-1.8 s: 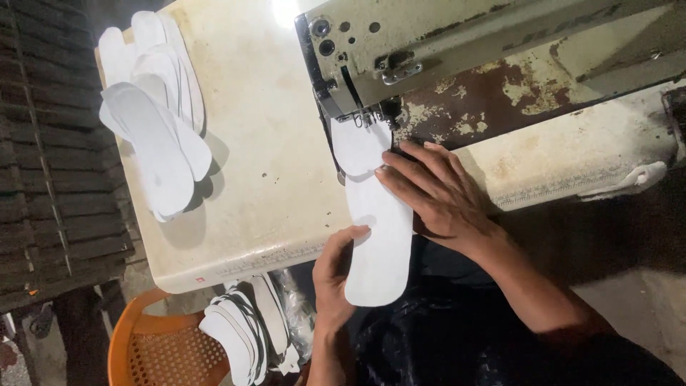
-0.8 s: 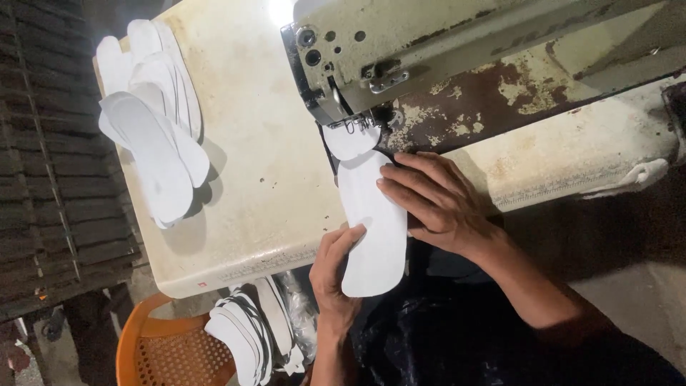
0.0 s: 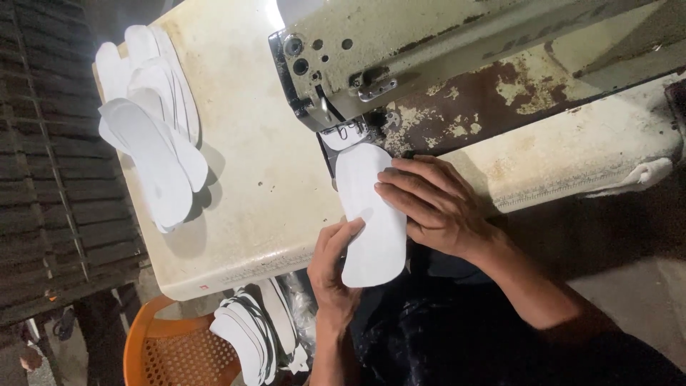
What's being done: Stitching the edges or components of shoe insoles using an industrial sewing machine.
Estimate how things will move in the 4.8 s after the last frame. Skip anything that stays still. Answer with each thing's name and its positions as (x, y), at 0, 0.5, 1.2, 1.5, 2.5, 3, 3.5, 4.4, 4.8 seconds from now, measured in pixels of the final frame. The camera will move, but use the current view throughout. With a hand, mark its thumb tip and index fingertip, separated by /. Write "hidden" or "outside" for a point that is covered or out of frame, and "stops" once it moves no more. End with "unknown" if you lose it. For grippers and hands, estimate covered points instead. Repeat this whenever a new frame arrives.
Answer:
white shoe insole: (343, 136) (343, 136) outside (254, 27) (155, 161) stops
white shoe insole: (372, 214) (386, 200) (397, 186) (383, 186) (320, 188) (332, 177) (335, 168) (309, 139) (318, 133)
white shoe insole: hidden hidden hidden hidden hidden (234, 345) (236, 344) (243, 338) (247, 333)
left hand: (373, 251)/(357, 224) (342, 216)/(344, 193) (309, 105)/(304, 81) (309, 129)/(276, 87) (193, 320)/(173, 314) (255, 341)/(246, 344) (256, 340)/(239, 354) (225, 366)/(237, 358) (253, 353)/(247, 353)
right hand: (407, 199)/(379, 186) (411, 195)/(385, 183) (406, 187)/(387, 171) (396, 194)/(383, 169) (384, 188)/(378, 179) (410, 186)/(387, 177) (402, 176)/(393, 166) (387, 185)/(378, 173) (391, 187)/(380, 173)

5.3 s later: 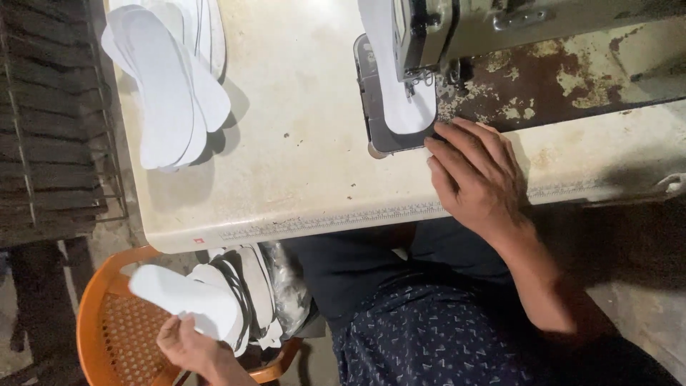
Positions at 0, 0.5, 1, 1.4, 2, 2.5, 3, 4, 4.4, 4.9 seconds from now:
white shoe insole: (394, 59) (394, 59) (394, 59) (394, 59) outside outside outside (287, 120) (267, 157) (161, 160)
white shoe insole: (184, 300) (374, 252) (419, 197) (428, 172) (432, 150) (433, 139) (426, 130) (416, 127) (413, 111) (401, 84)
left hand: (191, 318)/(178, 321) (342, 263)/(345, 245) (373, 205)/(383, 197) (387, 178)/(394, 169) (331, 93)/(341, 88) (360, 51)/(357, 25) outside (304, 155)/(257, 137) (254, 184)/(222, 167) (76, 223)/(65, 217)
right hand: (431, 157)/(428, 140) (440, 162)/(438, 141) (444, 165)/(433, 150) (452, 162)/(440, 147) (453, 164)/(443, 161) (460, 160)/(445, 155) (462, 161)/(444, 148) (448, 162)/(438, 143) (449, 156)/(437, 144) (433, 145)/(427, 141)

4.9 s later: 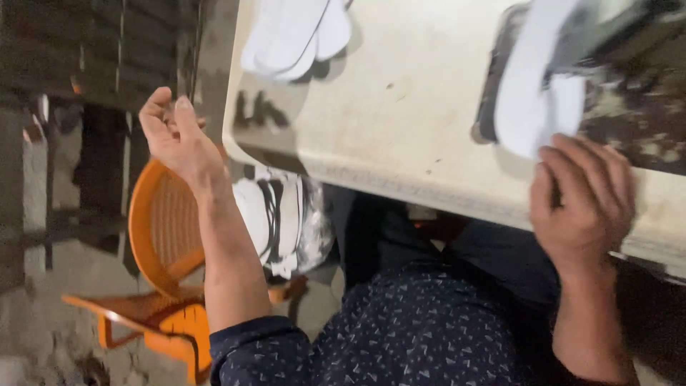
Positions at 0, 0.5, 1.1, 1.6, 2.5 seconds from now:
white shoe insole: (539, 80) (532, 82) (542, 56) stops
white shoe insole: hidden (239, 220) (259, 226) (203, 196) (518, 191)
left hand: (179, 105)/(171, 96) (254, 228)/(242, 228) (247, 237)/(248, 231) (212, 219)/(198, 215) (464, 180)/(469, 179)
right hand: (549, 158)/(542, 152) (532, 164)/(534, 157) (525, 165)/(532, 155) (541, 174)/(545, 158) (546, 199)/(553, 178)

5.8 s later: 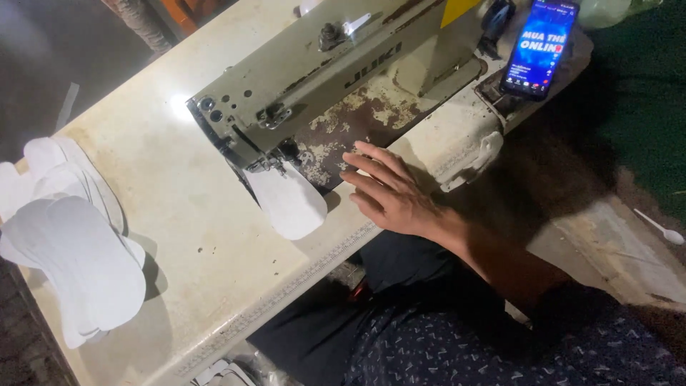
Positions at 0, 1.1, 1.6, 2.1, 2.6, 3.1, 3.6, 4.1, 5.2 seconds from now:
white shoe insole: hidden hidden hidden (297, 341) (342, 289) (335, 267) (327, 263) (327, 259) (310, 228)
right hand: (352, 192)/(340, 175) (574, 21)/outside (379, 166)/(379, 144) (344, 233)/(328, 213) (342, 239)/(331, 232) (344, 249)/(325, 235) (328, 240)/(318, 240) (339, 248)/(318, 234) (330, 238)/(309, 215)

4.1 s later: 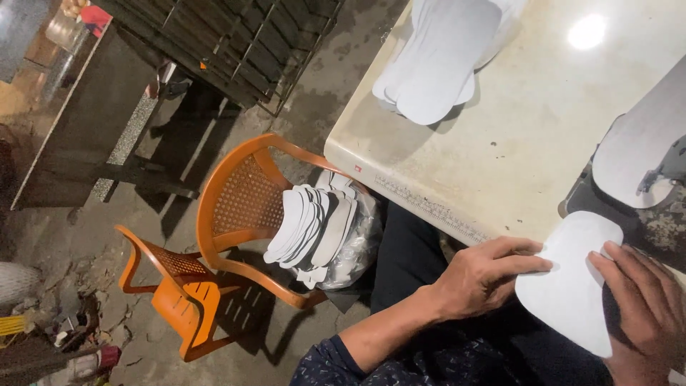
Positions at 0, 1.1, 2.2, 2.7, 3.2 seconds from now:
white shoe insole: (648, 134) (648, 134) (655, 95) (614, 60) (510, 69)
white shoe insole: (573, 279) (612, 250) (611, 239) (607, 233) (608, 224)
left hand: (521, 272)/(546, 265) (551, 250)/(582, 241) (648, 138)/(665, 109) (617, 160)/(598, 108) (471, 121)/(493, 102)
right hand: (598, 290)/(593, 256) (613, 277)/(630, 243) (620, 308)/(626, 239) (621, 284)/(621, 242) (594, 272)/(617, 241)

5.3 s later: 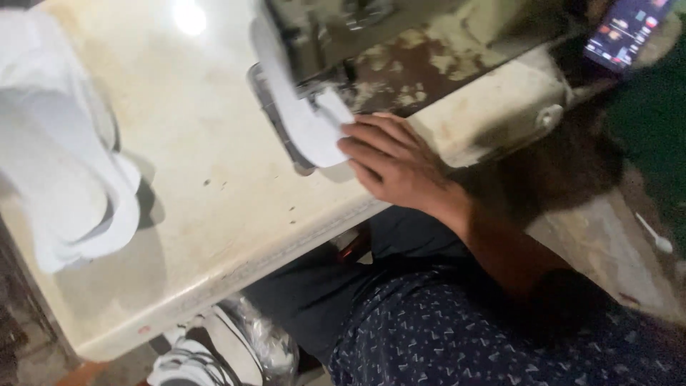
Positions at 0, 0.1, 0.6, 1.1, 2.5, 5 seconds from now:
white shoe insole: (305, 107) (304, 107) (318, 118) (321, 108) outside hidden
white shoe insole: hidden hidden hidden (273, 275) (349, 168) (307, 114)
right hand: (348, 159)/(336, 147) (351, 158)/(337, 148) (357, 158)/(342, 145) (353, 167)/(347, 141) (362, 165)/(350, 149) (359, 156)/(345, 151)

